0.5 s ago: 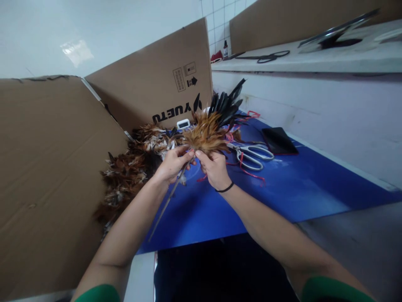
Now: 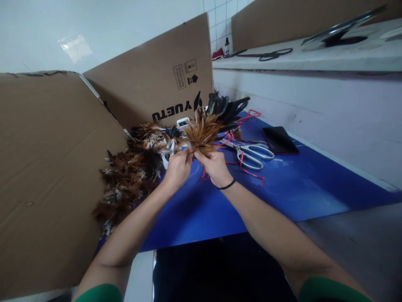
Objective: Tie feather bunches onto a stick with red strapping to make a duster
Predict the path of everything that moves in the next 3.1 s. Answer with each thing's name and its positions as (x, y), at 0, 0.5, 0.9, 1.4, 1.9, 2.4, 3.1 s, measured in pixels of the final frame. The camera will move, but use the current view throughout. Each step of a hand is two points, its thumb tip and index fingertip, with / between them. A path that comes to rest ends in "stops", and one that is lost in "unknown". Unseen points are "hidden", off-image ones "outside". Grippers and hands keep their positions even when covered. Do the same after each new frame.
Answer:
feather duster on a stick: (200, 141) (203, 139) (203, 139) (206, 139) (200, 138) (192, 149) (184, 161)
left hand: (191, 153)/(193, 156) (192, 157)/(191, 149) (193, 151)/(193, 154) (196, 158)/(196, 149) (199, 155)/(199, 162) (191, 163)/(192, 170) (186, 171)/(186, 176)
right hand: (195, 152)/(200, 161) (196, 149)/(206, 159) (196, 151)/(200, 159) (196, 149)/(194, 152) (194, 152)/(199, 165) (185, 162)/(200, 166) (187, 174)/(193, 176)

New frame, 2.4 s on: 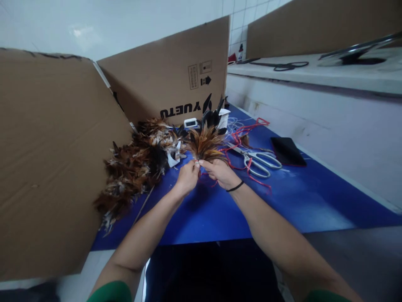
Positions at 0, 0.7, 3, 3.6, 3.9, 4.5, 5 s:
feather duster on a stick: (202, 149) (192, 160) (181, 175) (185, 161) (185, 162) (186, 162) (182, 159)
small brown feather tuft: hidden hidden (146, 158) (185, 165) (185, 166) (185, 167) hidden
left hand: (199, 163)/(199, 170) (193, 171)/(192, 175) (183, 170)/(186, 173) (187, 176)/(185, 176) (187, 177)/(187, 178) (188, 175)/(188, 179) (185, 173)/(182, 175)
right hand: (196, 161)/(209, 168) (194, 174)/(199, 176) (148, 164)/(146, 162) (190, 169)/(186, 174) (191, 171)/(187, 176) (190, 173)/(189, 177) (186, 167)/(184, 164)

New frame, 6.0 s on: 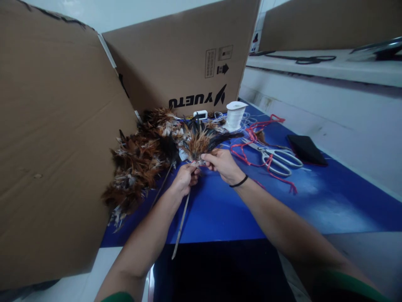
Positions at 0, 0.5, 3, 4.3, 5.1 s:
feather duster on a stick: (196, 149) (197, 149) hidden (204, 154) (191, 148)
small brown feather tuft: hidden hidden (138, 162) (199, 160) hidden
right hand: (200, 156)/(206, 162) (196, 160)/(201, 165) (140, 167)/(142, 164) (199, 166)/(204, 169) (199, 168)/(197, 168)

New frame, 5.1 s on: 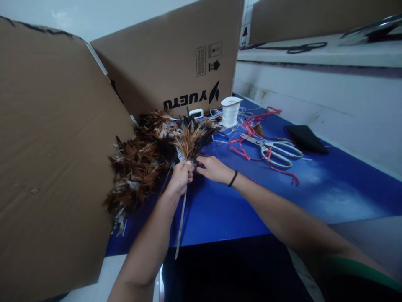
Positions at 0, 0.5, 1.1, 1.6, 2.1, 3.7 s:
feather duster on a stick: (189, 148) (189, 147) (198, 139) (205, 129) (213, 130) (225, 123)
left hand: (191, 161)/(190, 167) (191, 161)/(193, 166) (196, 158)/(199, 158) (200, 154)/(198, 147) (199, 156)/(197, 144) (213, 135)/(214, 141)
right hand: (198, 168)/(197, 168) (192, 161)/(196, 170) (197, 154)/(207, 163) (205, 147)/(214, 157) (206, 144)/(211, 153) (216, 133)/(215, 146)

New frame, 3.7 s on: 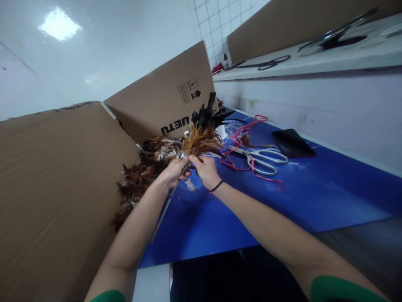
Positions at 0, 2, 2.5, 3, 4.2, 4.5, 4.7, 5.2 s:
feather duster on a stick: (197, 146) (190, 179) (189, 178) (188, 177) (192, 173) stops
small dark feather: hidden (167, 181) (134, 185) hidden hidden hidden hidden hidden
small brown feather tuft: hidden hidden hidden (138, 183) (190, 175) stops
left hand: (190, 156)/(192, 161) (193, 182)/(195, 187) unknown
right hand: (190, 155)/(193, 165) (170, 181)/(170, 180) (136, 189)/(137, 187) (144, 181)/(140, 178) (193, 181)/(192, 176) (193, 179)/(193, 176) stops

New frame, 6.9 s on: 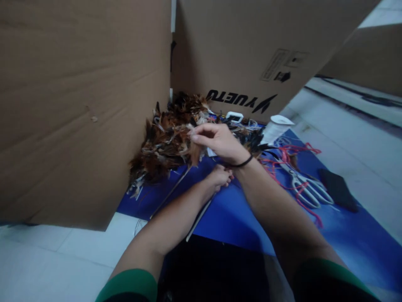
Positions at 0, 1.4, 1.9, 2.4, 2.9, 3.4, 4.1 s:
feather duster on a stick: (234, 164) (248, 161) (249, 161) (249, 160) (243, 156) (245, 158) (234, 148)
small brown feather tuft: (194, 146) (240, 166) (240, 167) (239, 166) (238, 162) (245, 158) hidden
left hand: (234, 166)/(236, 169) (239, 174)/(238, 179) (238, 174)/(238, 179) (241, 170)/(239, 178) (236, 164)/(234, 173) (236, 165)/(236, 172) (229, 154)/(227, 164)
right hand: (191, 139)/(191, 140) (244, 169)/(237, 171) (243, 170)/(240, 171) (242, 170)/(239, 172) (242, 168)/(236, 167) (254, 158)/(251, 158) (240, 172)/(235, 172)

